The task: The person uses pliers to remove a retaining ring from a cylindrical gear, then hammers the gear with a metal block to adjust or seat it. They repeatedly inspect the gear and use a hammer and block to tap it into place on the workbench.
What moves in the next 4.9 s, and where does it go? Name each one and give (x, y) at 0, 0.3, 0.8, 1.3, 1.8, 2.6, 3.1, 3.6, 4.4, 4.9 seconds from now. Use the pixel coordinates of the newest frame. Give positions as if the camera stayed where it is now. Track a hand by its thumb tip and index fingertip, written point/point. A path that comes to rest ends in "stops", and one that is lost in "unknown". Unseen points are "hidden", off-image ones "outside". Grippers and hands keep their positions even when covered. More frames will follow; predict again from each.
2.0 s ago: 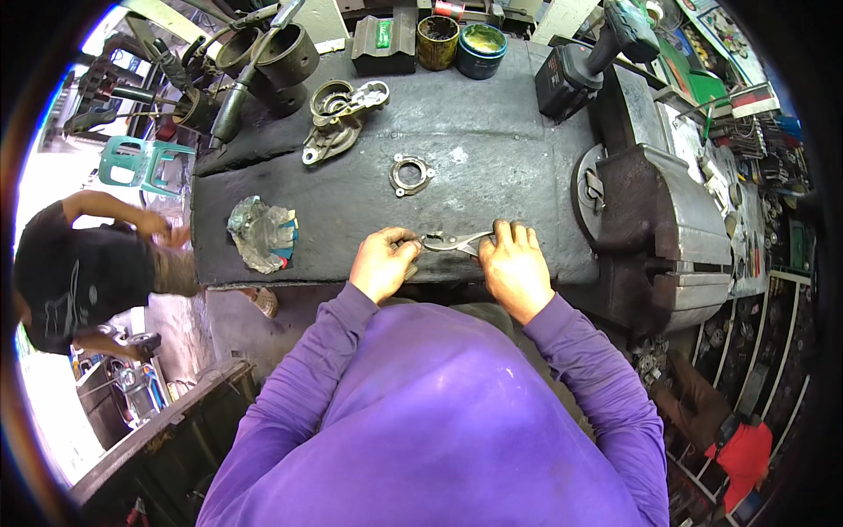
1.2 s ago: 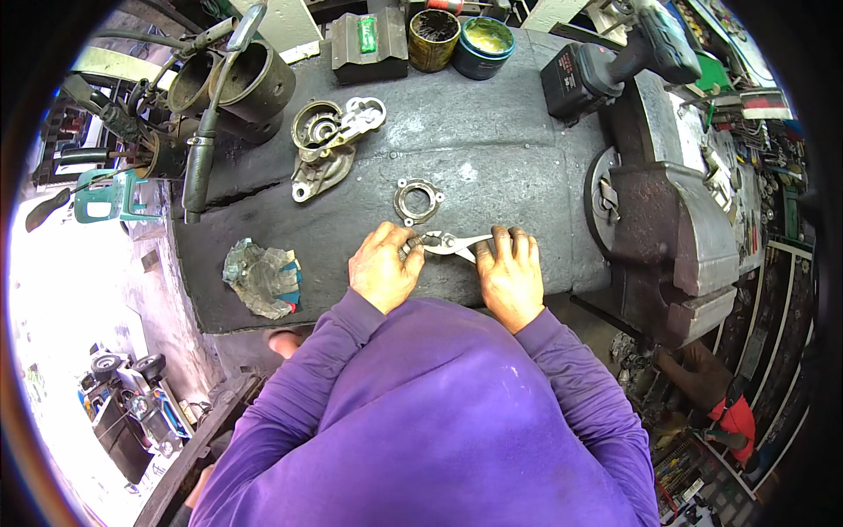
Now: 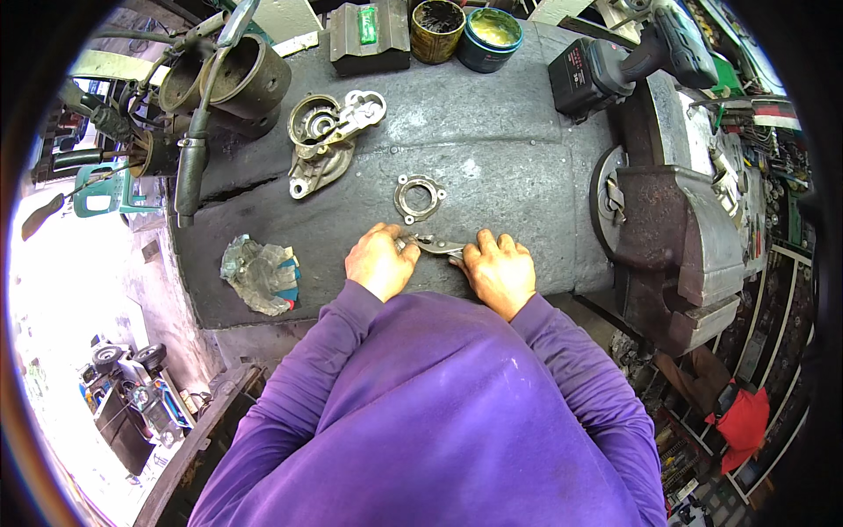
silver slip-joint pliers: (444, 246) (445, 247) (448, 247) (452, 254) (500, 247) stops
cylindrical toothed gear: (399, 245) (400, 244) (397, 243) (399, 248) (376, 244) (382, 250) (380, 259) (372, 255) (396, 260) (367, 259)
small dark metal socket: hidden hidden hidden hidden hidden hidden hidden hidden (405, 233) outside
left hand: (411, 247)/(398, 233) (412, 248)/(398, 233) (408, 248)/(396, 237) (409, 256)/(403, 241) (392, 244)/(390, 235) (381, 228)/(390, 215) (379, 240)/(390, 227) (369, 236)/(380, 223) (397, 238)/(415, 236) (371, 239)/(384, 240)
right hand: (464, 263)/(474, 259) (468, 261)/(477, 259) (470, 249)/(482, 246) (462, 262)/(484, 257) (513, 258)/(522, 246) (426, 210)/(433, 196) unknown

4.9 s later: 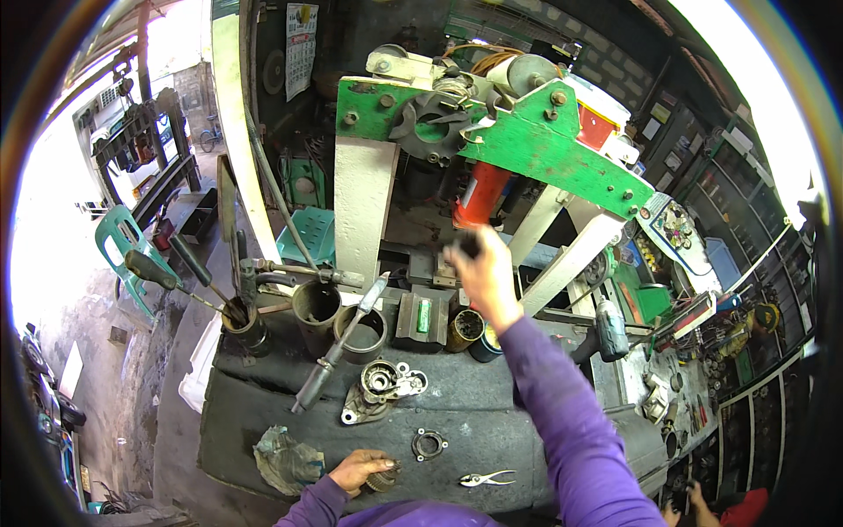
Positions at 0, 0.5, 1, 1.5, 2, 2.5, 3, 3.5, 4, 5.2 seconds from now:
cylindrical toothed gear: (382, 477) (378, 482) (385, 470) (389, 476) (386, 474) (409, 485) (381, 481) (381, 478) (382, 472) (430, 467)
small dark metal socket: (468, 245) (448, 144) (450, 145) (459, 141) (417, 378) (451, 442) (459, 167) (455, 159) (469, 337) (442, 523)
left hand: (390, 464)/(396, 466) (384, 469)/(391, 470) (390, 456)/(397, 457) (394, 460)/(401, 463) (388, 459)/(397, 460) (416, 470)/(424, 472) (383, 465)/(392, 466) (384, 461)/(395, 462) (382, 454)/(393, 453) (421, 448)/(429, 449)
right hand: (447, 254)/(459, 240) (448, 155)/(448, 148) (447, 152)/(451, 142) (457, 143)/(464, 138) (416, 394)/(407, 373) (448, 455)/(446, 442) (450, 172)/(458, 164) (443, 160)/(455, 155) (450, 338)/(461, 336) (437, 492)/(425, 501)

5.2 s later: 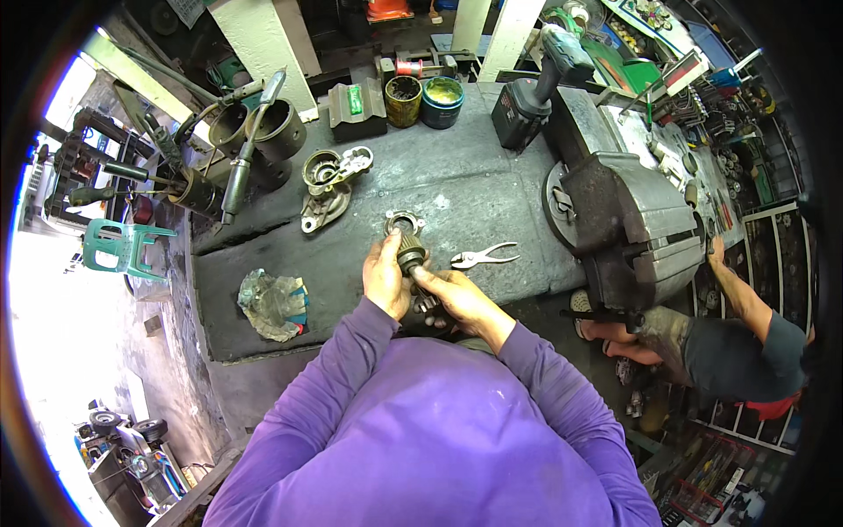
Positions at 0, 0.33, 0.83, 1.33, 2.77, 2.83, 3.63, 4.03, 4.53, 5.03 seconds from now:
cylindrical toothed gear: (410, 250) (388, 236) (393, 225) (423, 230) (510, 261) (509, 262) (493, 275) stops
steel pinion shaft: (423, 283) (443, 275) (469, 199) (449, 179) stops
small dark metal socket: (437, 316) (463, 303) (453, 283) (442, 261) hidden hidden hidden hidden hidden hidden
left hand: (389, 227)/(404, 231) (363, 221)/(392, 222) (369, 210)/(398, 210) (417, 225)/(410, 219) (505, 287)/(492, 240) (508, 291)/(494, 239) (493, 297)/(489, 253) (490, 295)/(485, 249) (493, 294)/(475, 220) (497, 297)/(478, 221)
right hand: (416, 273)/(414, 292) (442, 276)/(450, 290) (457, 224)/(469, 209) (433, 234)/(430, 240) (530, 269)/(495, 240) (533, 267)/(494, 241) (519, 277)/(471, 257) (518, 280)/(471, 255) stops

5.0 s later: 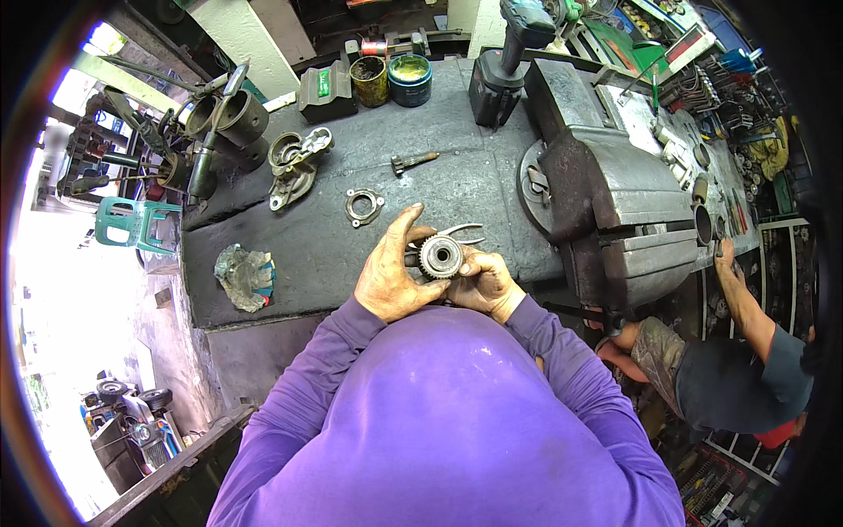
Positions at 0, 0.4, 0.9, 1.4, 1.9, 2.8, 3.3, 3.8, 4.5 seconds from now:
cylindrical toothed gear: (441, 256) (442, 257) (438, 251) (431, 239) (417, 243) (416, 245) (423, 248) (418, 260) (401, 273)
small dark metal socket: hidden hidden hidden hidden (452, 252) hidden hidden (445, 265) (432, 279)
left hand: (443, 284)/(416, 203) (441, 284)/(420, 205) (439, 278)/(418, 202) (425, 257)/(409, 196) (389, 241)/(415, 219) (392, 239)/(416, 231) (403, 244)/(426, 232) (425, 284)/(433, 242) (406, 310)/(407, 247)
right hand: (470, 272)/(422, 242) (470, 271)/(426, 241) (469, 265)/(427, 240) (451, 267)/(432, 229) (434, 266)/(434, 238) (434, 255)/(432, 236) (441, 249)/(436, 226) (436, 283)/(434, 241) (417, 292)/(424, 255)

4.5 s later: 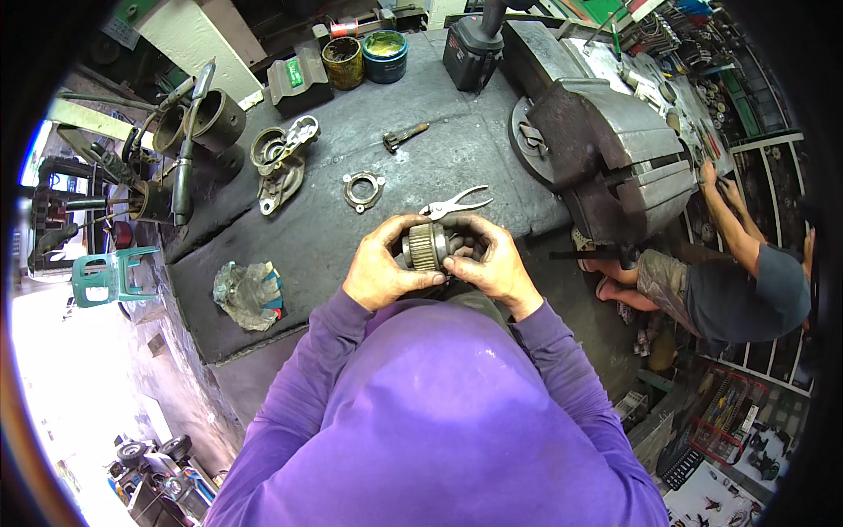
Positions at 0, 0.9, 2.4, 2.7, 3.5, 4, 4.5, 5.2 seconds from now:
cylindrical toothed gear: (427, 248) (463, 227) (629, 153) (627, 149) (612, 145) (605, 145) (612, 148) (622, 137)
small dark metal socket: (460, 246) (509, 254) hidden hidden hidden hidden hidden hidden
steel vise handle: (586, 254) (586, 254) (579, 253) (637, 227) (642, 230) (627, 250) (606, 263) (669, 241)
left hand: (442, 283)/(427, 220) (480, 246)/(450, 204) (630, 184)/(628, 127) (629, 183)/(622, 128) (618, 178)/(604, 125) (614, 182)/(595, 127) (617, 188)/(605, 131) (628, 170)/(618, 112)
right hand: (449, 263)/(445, 225) (496, 260)/(495, 248) (578, 242)/(569, 241) (657, 222)/(654, 229) (648, 240)/(649, 217) (599, 269)/(588, 249) (595, 269)/(587, 243) (667, 267)/(668, 232)

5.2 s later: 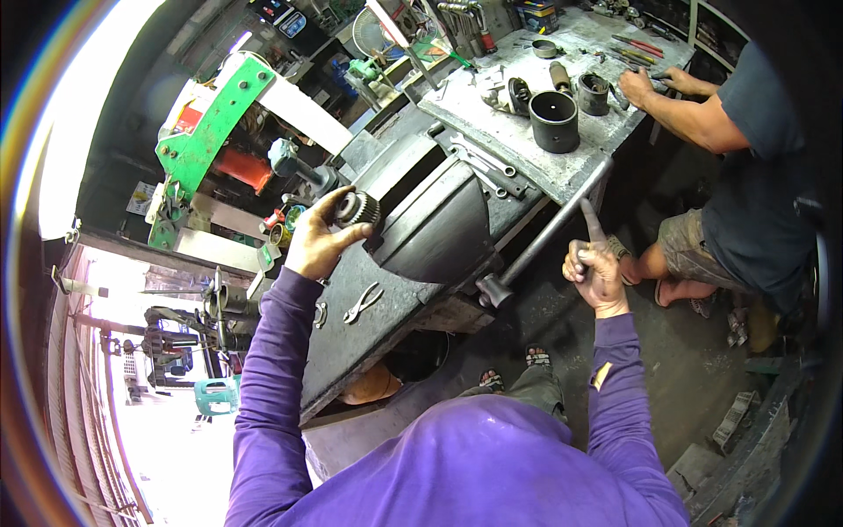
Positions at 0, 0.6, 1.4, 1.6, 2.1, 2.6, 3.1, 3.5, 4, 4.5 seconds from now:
cylindrical toothed gear: (354, 211) (361, 213) (363, 210) (363, 210) (367, 213) (367, 213) (375, 211) (378, 217) (370, 227) (374, 231)
steel vise handle: (551, 228) (480, 317) (537, 260) (539, 217) (548, 245) (474, 326) (480, 282) (527, 307) (497, 292) (497, 292)
left hand: (370, 231)/(352, 191) (375, 231)/(357, 195) (383, 227)/(360, 197) (382, 228)/(358, 197) (386, 233)/(357, 197) (386, 235)/(356, 197) (394, 232)/(364, 193) (396, 240)/(365, 197) (392, 239)/(340, 211) (397, 242)/(336, 217)
right hand: (575, 259)/(575, 211) (521, 295)/(501, 312) (554, 235)/(554, 253) (539, 228)/(534, 230) (546, 260)/(542, 243) (482, 359)/(459, 322) (502, 321)/(491, 269) (529, 332)/(534, 313) (572, 214)/(575, 206) (449, 170)/(455, 155)

